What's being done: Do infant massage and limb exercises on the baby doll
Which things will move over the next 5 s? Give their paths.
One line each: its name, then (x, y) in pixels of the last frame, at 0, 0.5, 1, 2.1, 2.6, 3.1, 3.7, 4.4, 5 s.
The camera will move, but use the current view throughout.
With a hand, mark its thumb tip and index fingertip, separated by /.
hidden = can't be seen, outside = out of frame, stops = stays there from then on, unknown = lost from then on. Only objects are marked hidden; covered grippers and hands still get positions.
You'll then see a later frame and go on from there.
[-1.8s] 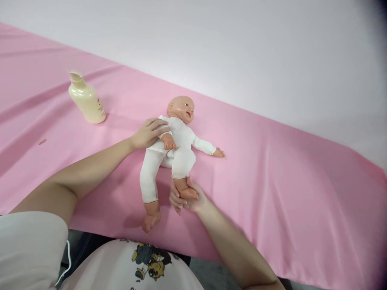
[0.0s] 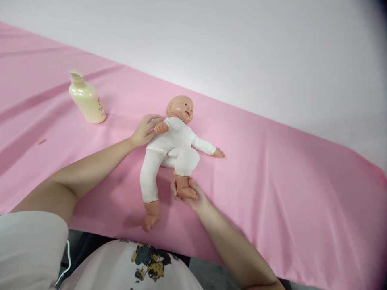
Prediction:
left hand: (159, 130)/(165, 120) (161, 137)/(170, 132) (152, 120)/(153, 112) (161, 134)/(169, 127) (162, 135)/(169, 130) (149, 116)/(150, 113) (149, 115)/(149, 113) (160, 136)/(166, 130) (158, 126)/(159, 118)

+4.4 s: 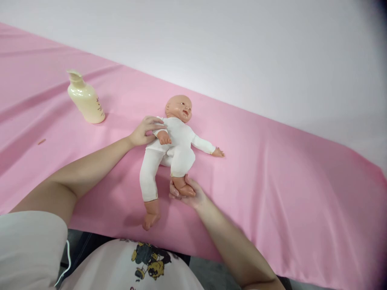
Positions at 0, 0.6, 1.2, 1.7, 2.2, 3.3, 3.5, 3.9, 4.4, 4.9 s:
left hand: (159, 136)/(165, 130) (157, 126)/(158, 118) (145, 110)/(144, 111) (155, 126)/(160, 117) (161, 136)/(169, 132) (145, 111)/(146, 111) (154, 120)/(155, 117) (161, 134)/(168, 130) (159, 130)/(165, 122) (143, 109)/(144, 111)
right hand: (186, 173)/(172, 183) (190, 199)/(170, 203) (182, 220)/(166, 220) (199, 189)/(178, 195) (186, 172)/(173, 179) (173, 197)/(173, 219) (191, 206)/(175, 207) (186, 171)/(176, 179) (187, 185)/(172, 193) (176, 221)/(161, 218)

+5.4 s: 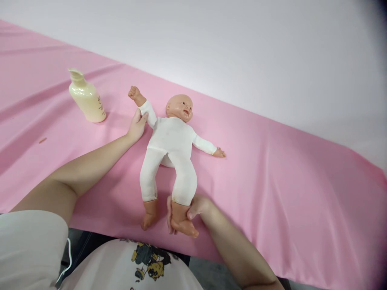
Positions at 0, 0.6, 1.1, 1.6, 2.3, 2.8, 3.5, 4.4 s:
left hand: (147, 113)/(148, 110) (161, 133)/(169, 126) (162, 132)/(168, 125) (144, 109)/(144, 109) (147, 111)/(147, 110) (163, 134)/(169, 130) (146, 110)/(147, 109) (159, 128)/(163, 121)
right hand: (184, 217)/(169, 217) (190, 180)/(175, 186) (191, 177)/(176, 186) (183, 222)/(173, 224) (194, 211)/(190, 224) (192, 174)/(184, 185) (186, 215)/(172, 214) (205, 190)/(187, 198)

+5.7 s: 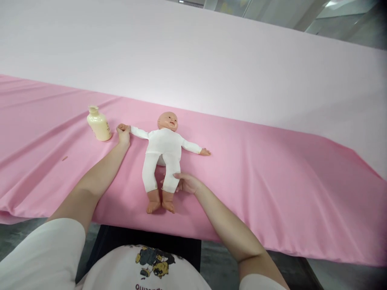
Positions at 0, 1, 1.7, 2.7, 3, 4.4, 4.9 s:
left hand: (130, 125)/(124, 123) (148, 159)/(151, 142) (155, 172)/(161, 164) (154, 155)/(150, 138) (163, 173)/(165, 161) (165, 192)/(164, 185) (157, 193)/(159, 198)
right hand: (173, 174)/(164, 175) (193, 144)/(185, 145) (194, 138)/(195, 136) (181, 144)/(183, 136) (181, 145)/(184, 136) unknown

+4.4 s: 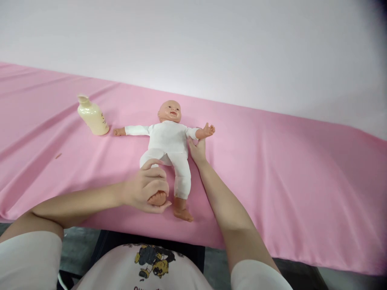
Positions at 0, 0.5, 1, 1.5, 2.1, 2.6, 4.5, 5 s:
left hand: (169, 200)/(167, 195) (159, 201)/(161, 210) (159, 185)/(158, 176) (159, 178)/(159, 170) (162, 207)/(167, 200) (162, 203)/(167, 193) (167, 213)/(170, 211) (164, 221)/(167, 218)

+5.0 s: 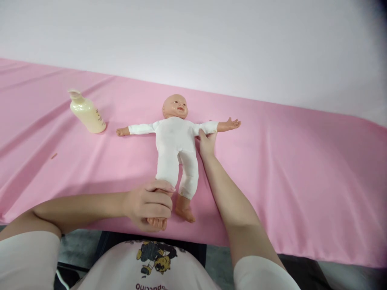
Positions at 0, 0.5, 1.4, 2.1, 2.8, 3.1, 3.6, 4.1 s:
baby doll in white onesie: (175, 140) (172, 138) (174, 138) (174, 138) (170, 135) (169, 135) (170, 136) (173, 137)
left hand: (166, 223)/(169, 220) (169, 189)/(169, 184) (172, 213)/(175, 213) (161, 207)/(168, 196) (165, 186)/(174, 172) (166, 188)/(173, 174) (173, 205)/(173, 194) (169, 222)/(173, 210)
right hand: (200, 128)/(208, 122) (188, 134)/(188, 130) unknown

